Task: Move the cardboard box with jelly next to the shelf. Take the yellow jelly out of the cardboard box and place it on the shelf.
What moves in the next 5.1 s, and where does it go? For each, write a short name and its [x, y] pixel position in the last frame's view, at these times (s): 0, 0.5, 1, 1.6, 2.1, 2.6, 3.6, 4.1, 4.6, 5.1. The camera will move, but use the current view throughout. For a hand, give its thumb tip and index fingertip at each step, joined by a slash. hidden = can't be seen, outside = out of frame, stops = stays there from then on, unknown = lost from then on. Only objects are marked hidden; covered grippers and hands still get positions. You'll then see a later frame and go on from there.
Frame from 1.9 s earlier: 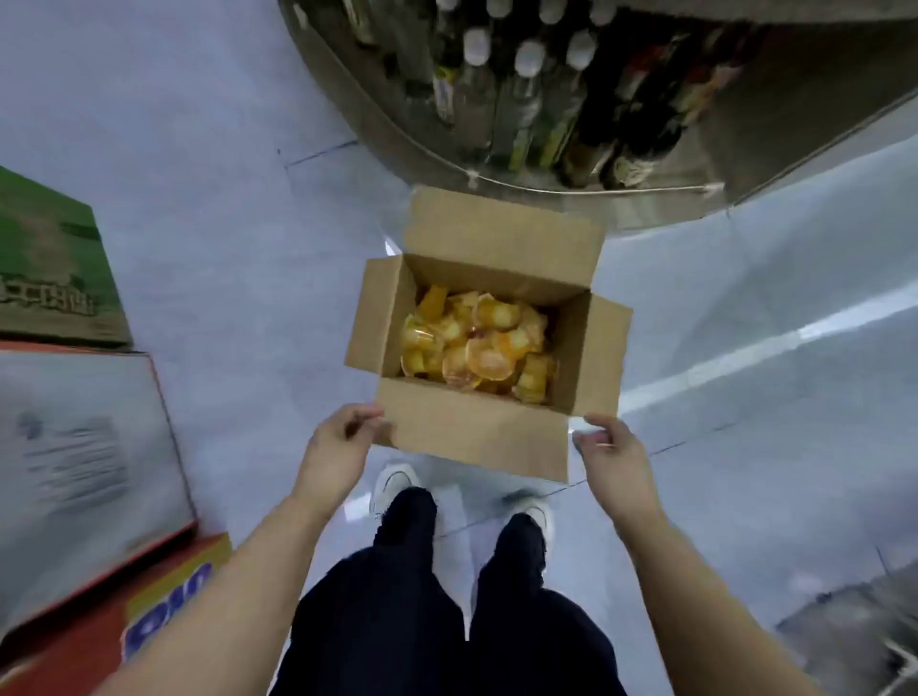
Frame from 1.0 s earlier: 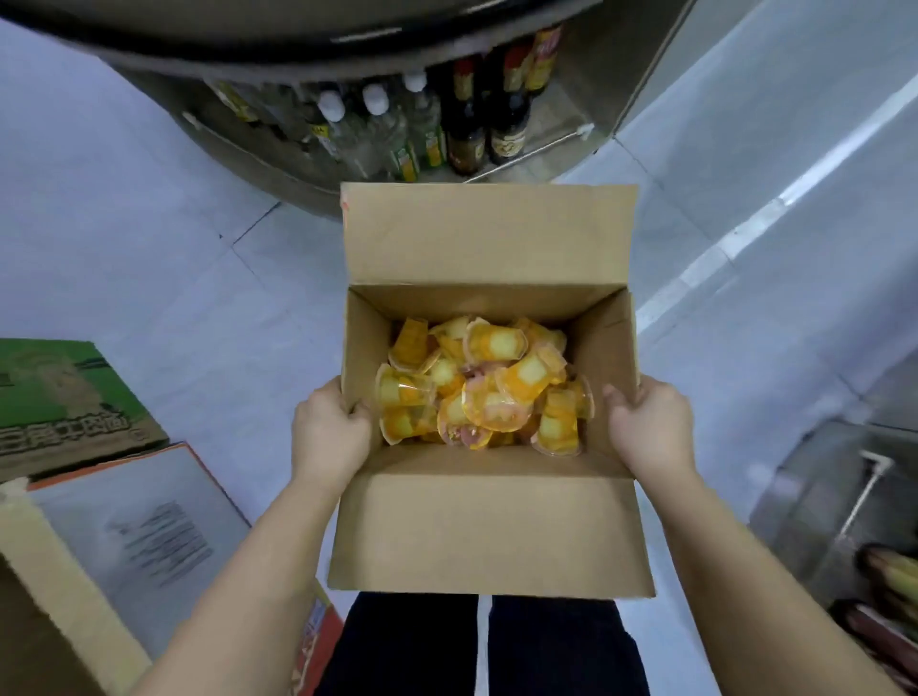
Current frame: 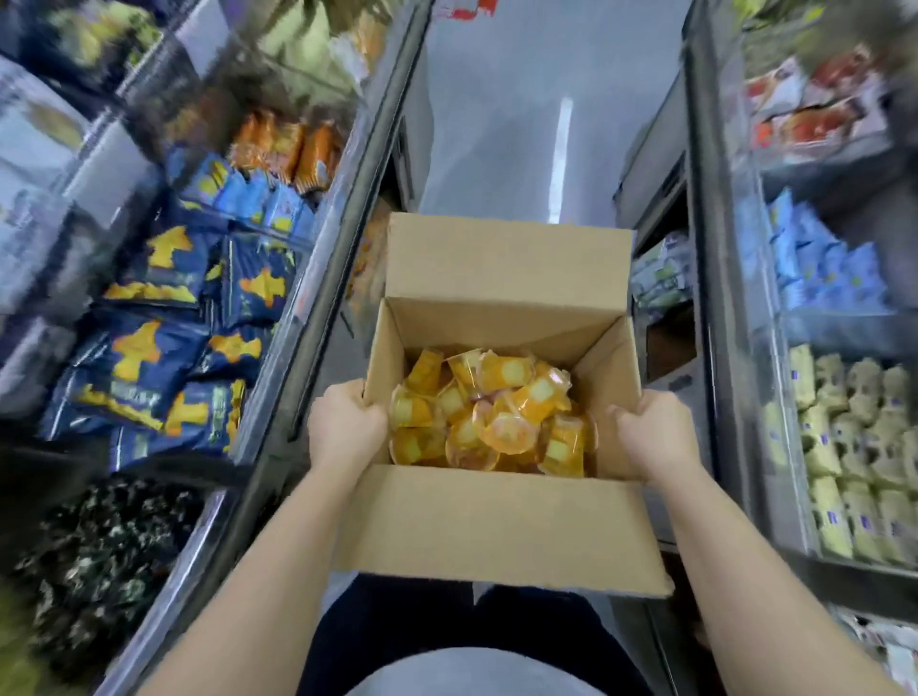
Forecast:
open cardboard box: [502, 399] [563, 130] outside outside outside outside outside outside outside outside
left hand: [376, 401]/[379, 416] [471, 134]/[474, 133] outside outside outside outside outside outside outside [397, 19]/[407, 28]
right hand: [612, 403]/[614, 420] [640, 154]/[640, 169] outside outside outside outside outside outside outside [387, 10]/[392, 18]

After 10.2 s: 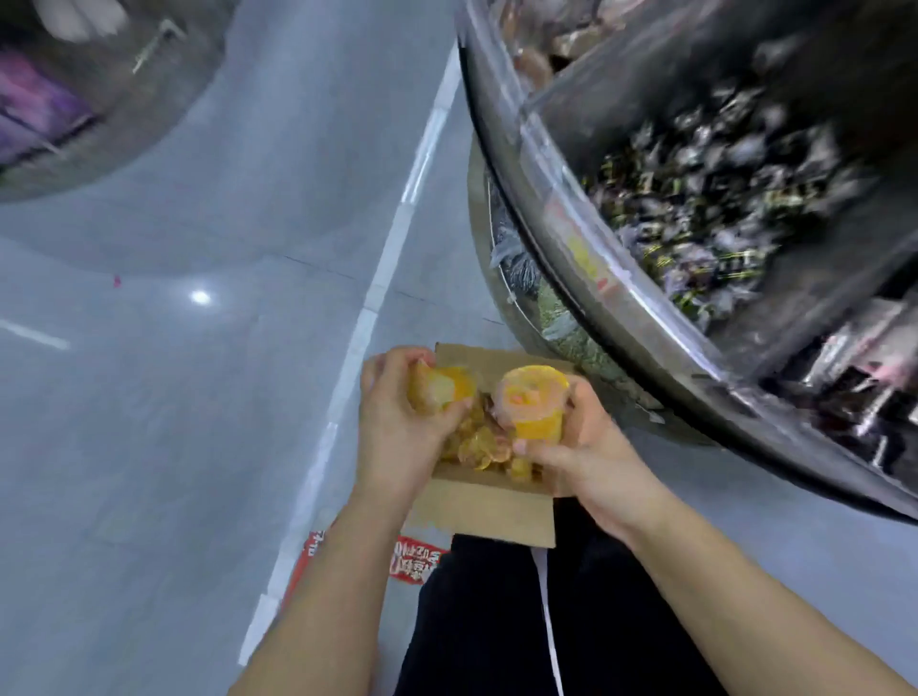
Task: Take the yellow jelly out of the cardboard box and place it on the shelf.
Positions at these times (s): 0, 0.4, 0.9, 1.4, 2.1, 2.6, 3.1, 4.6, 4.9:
yellow jelly cup: [439, 387] hidden hidden outside outside outside outside stops
yellow jelly cup: [532, 402] hidden hidden outside outside outside outside stops
yellow jelly cup: hidden hidden hidden hidden hidden hidden hidden [480, 438] [457, 413]
yellow jelly cup: hidden hidden hidden hidden hidden hidden hidden [514, 429] [492, 438]

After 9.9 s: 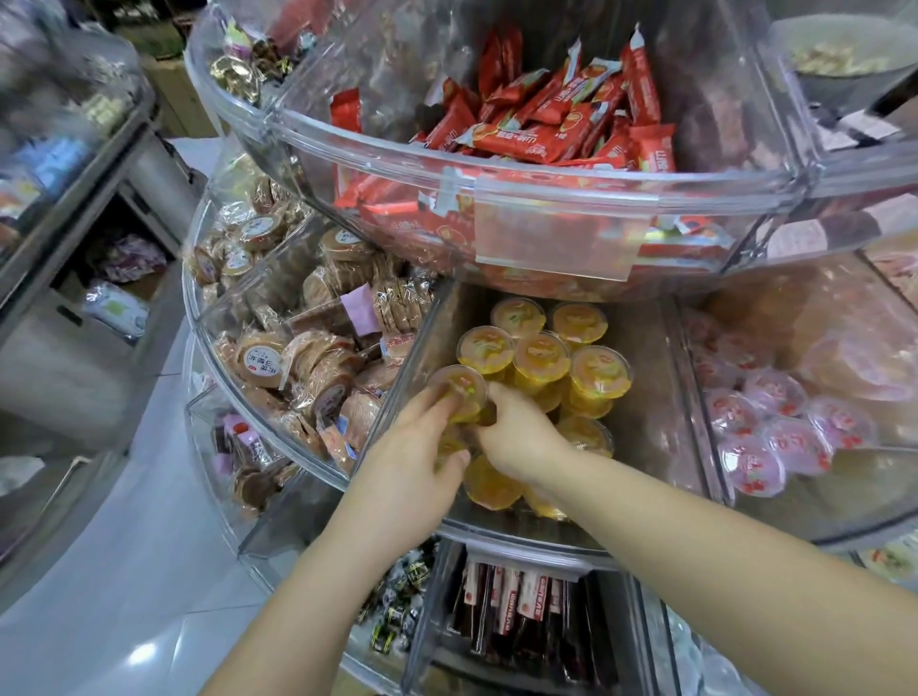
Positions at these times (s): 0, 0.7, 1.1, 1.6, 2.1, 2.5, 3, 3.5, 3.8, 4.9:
yellow jelly cup: hidden hidden hidden outside outside outside outside [473, 433] [507, 414] [537, 410]
yellow jelly cup: hidden hidden hidden outside outside outside outside [606, 446] [581, 435] [601, 424]
left hand: [465, 443]/[466, 376] [348, 513]/[360, 474] outside outside outside outside outside/[168, 626] [514, 477]/[477, 382] [529, 456]/[519, 374] [524, 444]/[530, 371]
right hand: [450, 418]/[449, 393] [411, 528]/[413, 515] outside outside outside outside outside/[259, 672] [557, 476]/[588, 416] [543, 455]/[575, 426] [576, 468]/[617, 391]

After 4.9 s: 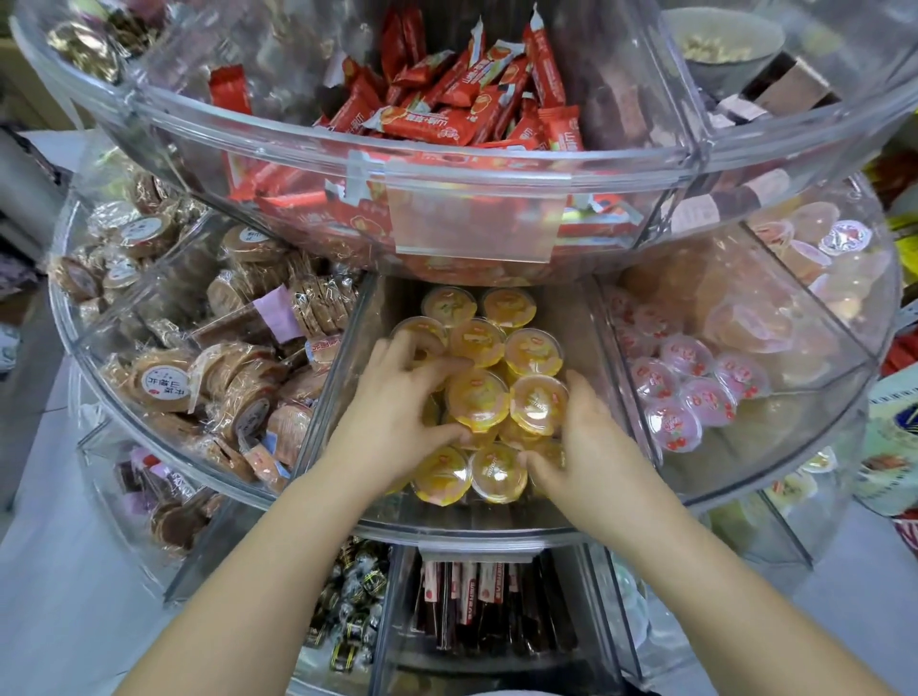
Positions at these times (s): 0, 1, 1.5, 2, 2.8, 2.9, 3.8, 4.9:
yellow jelly cup: hidden hidden hidden hidden outside outside outside [389, 429]
yellow jelly cup: hidden hidden hidden hidden hidden hidden outside [473, 463]
left hand: [468, 435]/[467, 361] [380, 430]/[409, 396] [401, 428]/[410, 383] outside outside outside outside [427, 465]/[395, 380]
right hand: [520, 452]/[552, 371] [504, 453]/[482, 415] [483, 448]/[484, 379] outside outside outside/[375, 691] outside [451, 514]/[456, 446]

